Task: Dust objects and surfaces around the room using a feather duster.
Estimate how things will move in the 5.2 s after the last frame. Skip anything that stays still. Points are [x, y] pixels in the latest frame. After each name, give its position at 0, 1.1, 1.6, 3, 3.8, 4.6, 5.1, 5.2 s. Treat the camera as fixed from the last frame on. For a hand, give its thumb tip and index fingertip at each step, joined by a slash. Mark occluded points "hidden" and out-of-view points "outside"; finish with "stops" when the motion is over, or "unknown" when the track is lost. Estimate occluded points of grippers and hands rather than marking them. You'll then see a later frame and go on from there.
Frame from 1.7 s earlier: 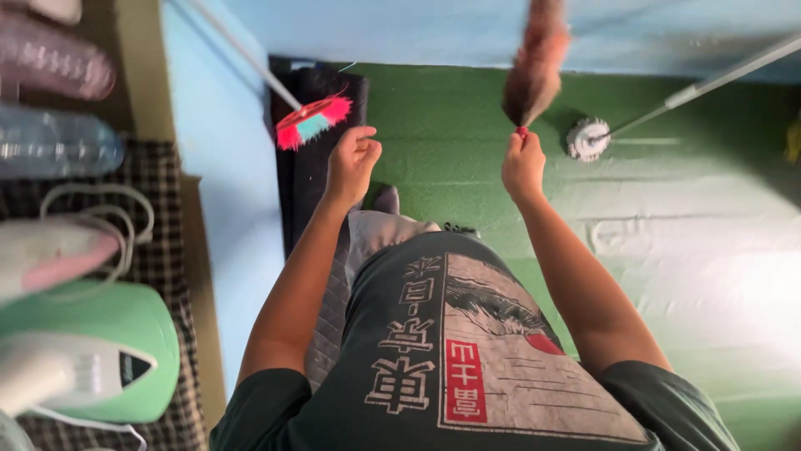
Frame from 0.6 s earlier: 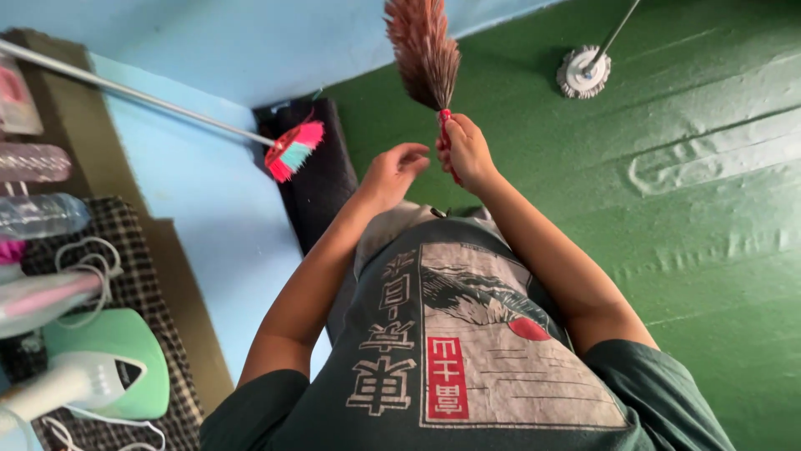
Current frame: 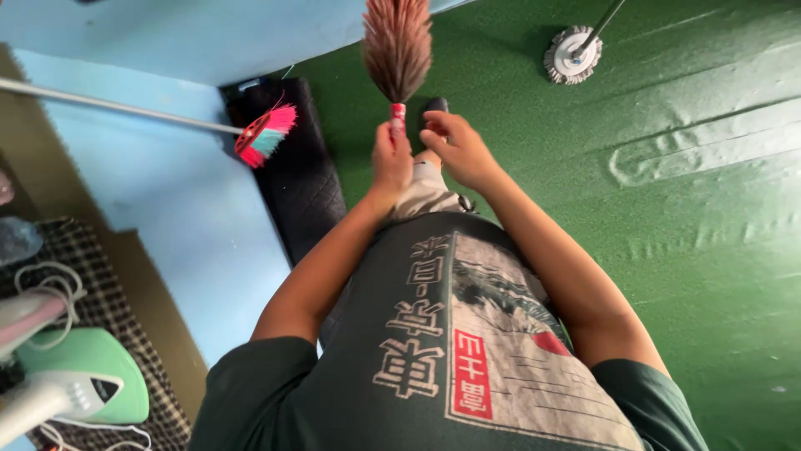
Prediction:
brown feather duster with red handle: [398, 56] outside outside outside hidden hidden hidden hidden
left hand: [402, 131]/[401, 125] outside outside [397, 63]/[388, 55] outside outside outside outside
right hand: [427, 135]/[429, 115] [652, 9]/[638, 10] outside outside outside outside unknown

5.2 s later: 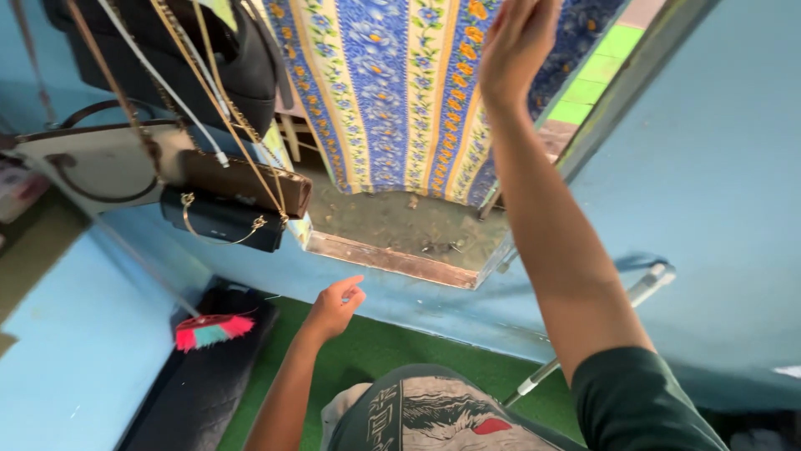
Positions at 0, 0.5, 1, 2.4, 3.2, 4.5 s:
brown feather duster with red handle: hidden [472, 79] [431, 177] [454, 310] [525, 215] [336, 149]
left hand: [362, 293]/[360, 277] [371, 294]/[371, 277] [369, 305]/[369, 290] [359, 332]/[361, 324] [412, 343]/[414, 328] [342, 296]/[342, 284]
right hand: outside/[511, 4] [464, 120]/[468, 106] [439, 203]/[444, 194] [464, 352]/[471, 361] [519, 265]/[513, 280] [377, 189]/[384, 189]

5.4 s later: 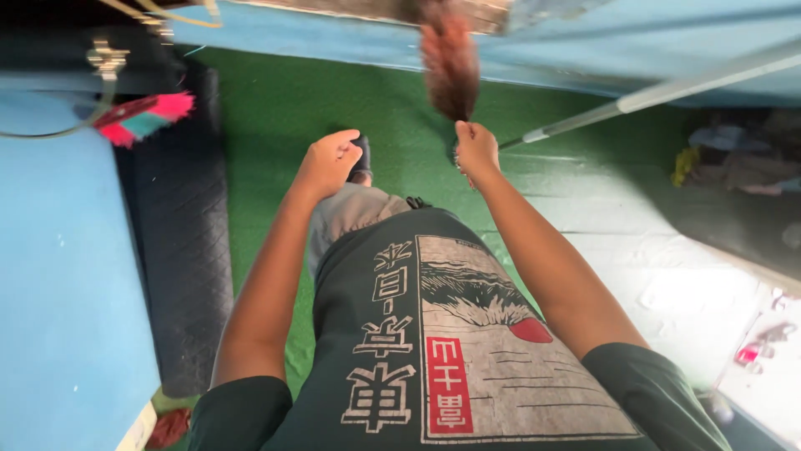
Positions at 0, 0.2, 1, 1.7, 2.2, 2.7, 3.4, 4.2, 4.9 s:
brown feather duster with red handle: [451, 68] [497, 86] outside hidden outside outside [427, 86] [241, 135] [504, 113]
left hand: [358, 149]/[356, 133] [421, 165]/[420, 149] [682, 144]/[687, 91] unknown
right hand: [459, 123]/[455, 133] [502, 138]/[492, 148] [638, 157]/[608, 145] [648, 169]/[618, 164] [581, 182]/[560, 180] [552, 190]/[537, 190] [533, 183]/[522, 182] [514, 203]/[504, 203] [502, 197]/[494, 195]

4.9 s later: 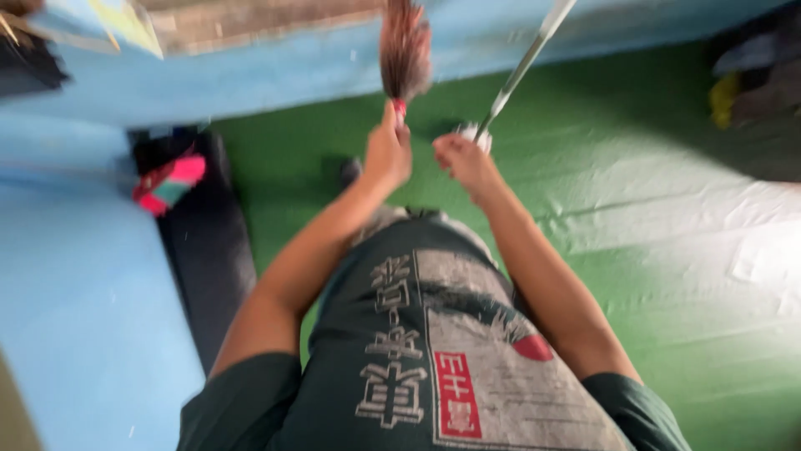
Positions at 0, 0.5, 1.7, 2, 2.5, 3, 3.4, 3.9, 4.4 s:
brown feather duster with red handle: [404, 56] outside hidden hidden hidden [342, 31] [433, 81] [440, 72] [412, 25]
spin mop with round white head: [518, 73] [518, 73] [518, 73] [518, 73] [518, 73] [518, 73] [518, 73] [518, 73] [510, 86]
left hand: [404, 126]/[391, 98] [394, 73]/outside [180, 61]/[157, 13] [174, 71]/[152, 27] [185, 92]/[162, 54] [287, 137]/[278, 112] [384, 165]/[385, 144] [403, 157]/[403, 150] [352, 96]/[346, 88]
right hand: [438, 144]/[434, 147] outside unknown

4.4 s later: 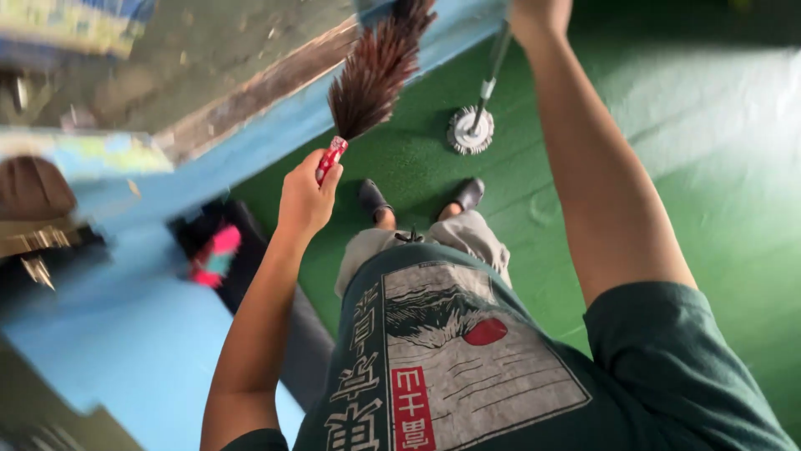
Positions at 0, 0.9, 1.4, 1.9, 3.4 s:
brown feather duster with red handle: [373, 79] [260, 254] [232, 308] [235, 274] outside
spin mop with round white head: [491, 78] [296, 171] [271, 169] [255, 168] [255, 168]
left hand: [339, 165]/[332, 158] [283, 328]/[277, 319] [266, 378]/[259, 370] [260, 349]/[254, 340] outside
right hand: outside [267, 114]/[271, 94] unknown

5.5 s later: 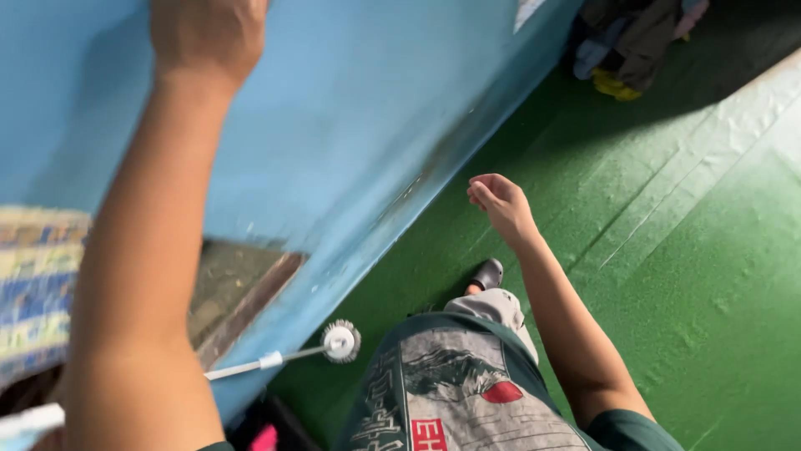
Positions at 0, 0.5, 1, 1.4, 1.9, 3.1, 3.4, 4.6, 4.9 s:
brown feather duster with red handle: hidden hidden hidden [358, 221] [446, 119] [560, 5] outside outside outside
right hand: [474, 186]/[469, 185] [386, 272]/[386, 270] [405, 302]/[405, 298] [479, 272]/[478, 270] [558, 198]/[555, 200] [565, 55]/[570, 56] [616, 16]/[627, 24] outside outside

